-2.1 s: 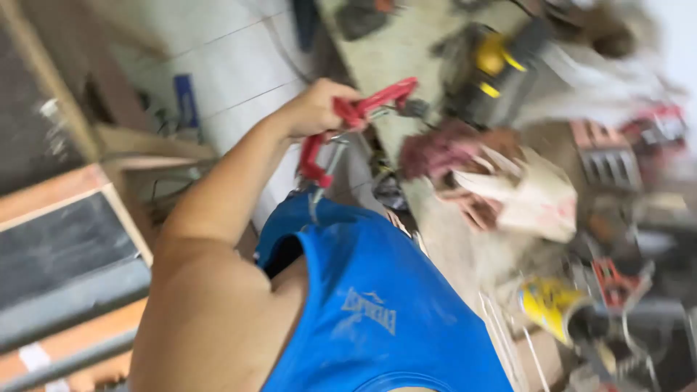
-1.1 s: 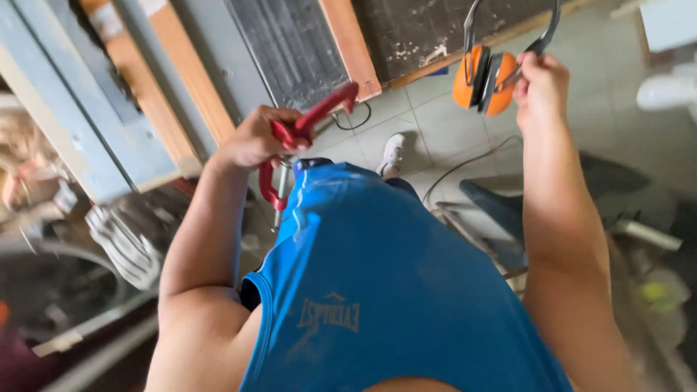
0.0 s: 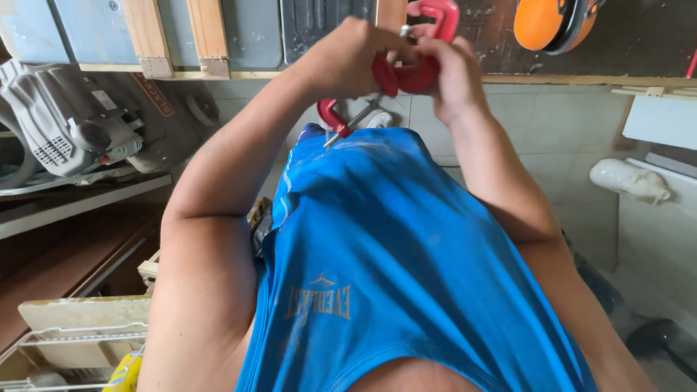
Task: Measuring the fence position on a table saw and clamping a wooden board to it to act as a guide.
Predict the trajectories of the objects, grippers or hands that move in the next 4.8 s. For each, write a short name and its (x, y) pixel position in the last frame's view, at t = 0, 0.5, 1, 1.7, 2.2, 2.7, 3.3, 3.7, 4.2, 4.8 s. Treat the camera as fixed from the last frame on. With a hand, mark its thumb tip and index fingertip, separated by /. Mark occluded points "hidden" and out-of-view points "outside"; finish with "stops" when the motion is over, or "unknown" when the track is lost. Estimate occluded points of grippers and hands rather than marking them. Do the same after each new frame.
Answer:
red C-clamp: (432, 46) (450, 109) (438, 102) (280, 136) (170, 140) (182, 117) (176, 108) (188, 110) (203, 109) (186, 105)
red C-clamp: (335, 114) (337, 58) outside outside outside outside hidden hidden hidden hidden
right hand: (422, 45)/(414, 41) (449, 98)/(447, 99) (435, 95)/(433, 95) (284, 164)/(275, 137) (197, 165)/(202, 164) (200, 146)/(225, 132) (182, 143)/(181, 138) (181, 138)/(197, 131) (214, 133)/(224, 130) (187, 133)/(193, 129)

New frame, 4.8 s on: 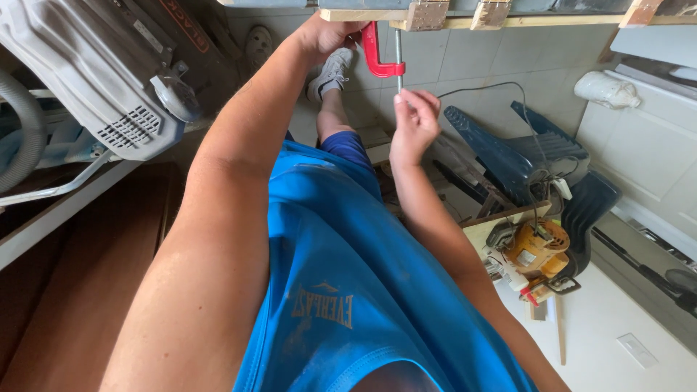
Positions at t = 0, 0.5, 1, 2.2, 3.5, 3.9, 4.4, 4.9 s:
left hand: (371, 23)/(372, 25) (370, 22)/(368, 24) (371, 20)/(371, 24) (366, 25)/(370, 25) (369, 23)/(366, 18) (380, 19)/(381, 16) (378, 7)/(380, 6) (379, 19)/(384, 17)
right hand: (399, 95)/(404, 89) (388, 92)/(387, 85) (423, 87)/(412, 80) (404, 96)/(380, 81) (404, 84)/(390, 77) (396, 98)/(409, 82) (410, 96)/(411, 78) (391, 51)/(443, 6)

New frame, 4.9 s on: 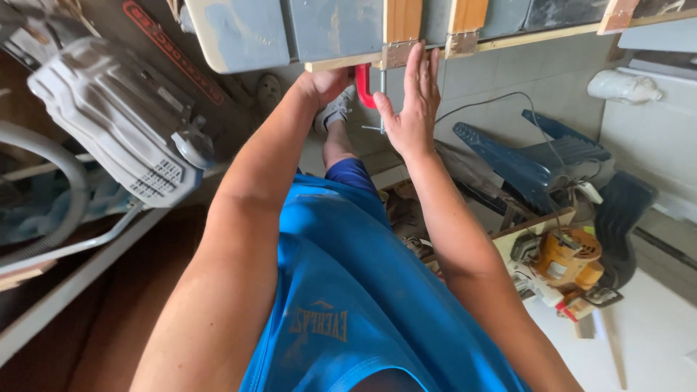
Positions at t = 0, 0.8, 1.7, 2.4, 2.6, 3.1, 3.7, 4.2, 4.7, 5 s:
left hand: (364, 65)/(369, 62) (361, 69)/(368, 66) (359, 59)/(368, 55) (361, 58)/(368, 55) (360, 57)/(366, 54) (357, 55)/(362, 51) (354, 53)/(360, 50) (354, 52)/(360, 49) (350, 52)/(356, 52) (354, 68)/(357, 76)
right hand: (377, 92)/(417, 49) (357, 135)/(351, 125) (372, 146)/(393, 118) (371, 128)/(395, 114) (390, 125)/(365, 118) (353, 137)/(388, 116) (399, 112)/(370, 119) (377, 125)/(390, 107) (393, 122)/(356, 117) (398, 121)/(355, 124)

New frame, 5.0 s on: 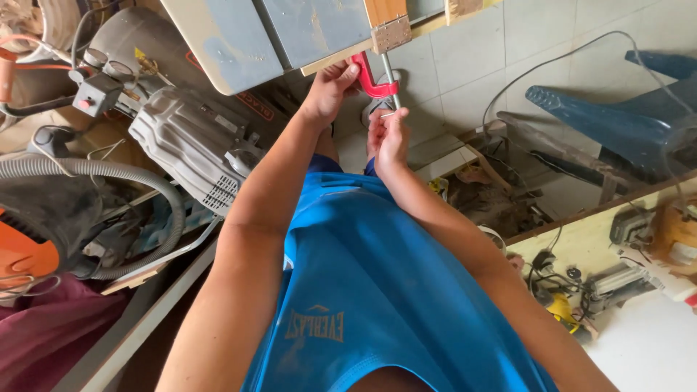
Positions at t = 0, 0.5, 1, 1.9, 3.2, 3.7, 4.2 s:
left hand: (357, 66)/(364, 73) (361, 73)/(366, 81) (399, 112)/(422, 100) (388, 112)/(406, 109) (443, 142)/(425, 135) outside outside
right hand: (410, 109)/(369, 120) (404, 100)/(394, 125) (424, 133)/(402, 149) (432, 142)/(417, 152) (570, 94)/(550, 102) outside outside

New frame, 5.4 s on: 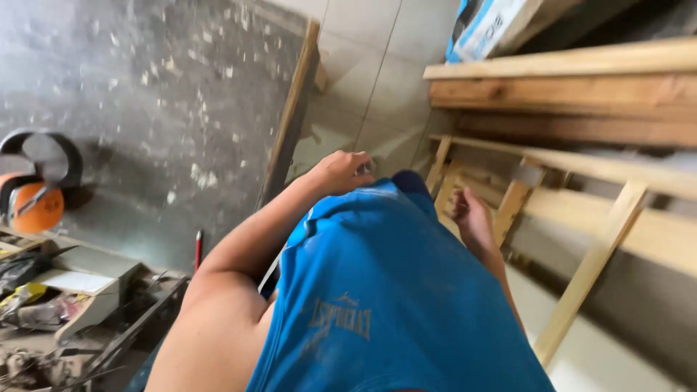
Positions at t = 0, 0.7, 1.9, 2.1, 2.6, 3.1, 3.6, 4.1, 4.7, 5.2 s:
left hand: (374, 180)/(367, 167) outside outside outside outside outside outside outside outside outside
right hand: (463, 186)/(456, 191) outside outside outside outside outside outside outside outside outside

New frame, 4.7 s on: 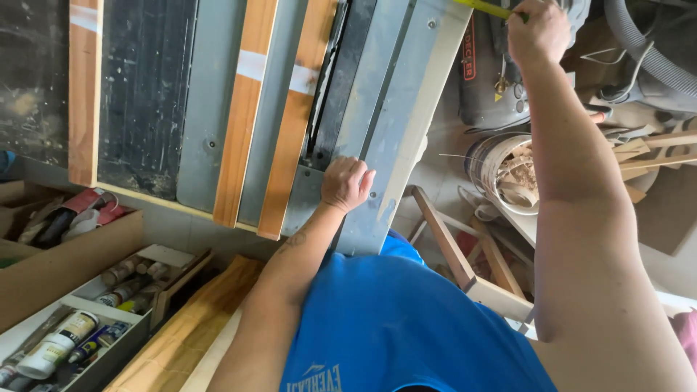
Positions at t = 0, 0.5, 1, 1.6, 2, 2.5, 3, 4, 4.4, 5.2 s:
green tape measure: (525, 19) (508, 18) (506, 20) (507, 19) (506, 19) (505, 17) (512, 31) (513, 32) (512, 34) (450, 227)
left hand: (372, 170)/(361, 176) (374, 172)/(362, 176) (373, 172)/(362, 177) (374, 172)/(363, 177) (374, 171)/(364, 176) (373, 171)/(363, 176) (374, 169)/(362, 176) (375, 171)/(363, 177) (375, 170)/(363, 176) (340, 227)/(332, 233)
right hand: (520, 22)/(508, 19) (505, 21)/(495, 24) (502, 21)/(494, 22) (504, 17)/(495, 19) (503, 14)/(495, 15) (501, 14)/(493, 15) (487, 20)/(485, 20) (488, 22)/(485, 22) (487, 24)/(487, 25) (436, 221)/(437, 218)

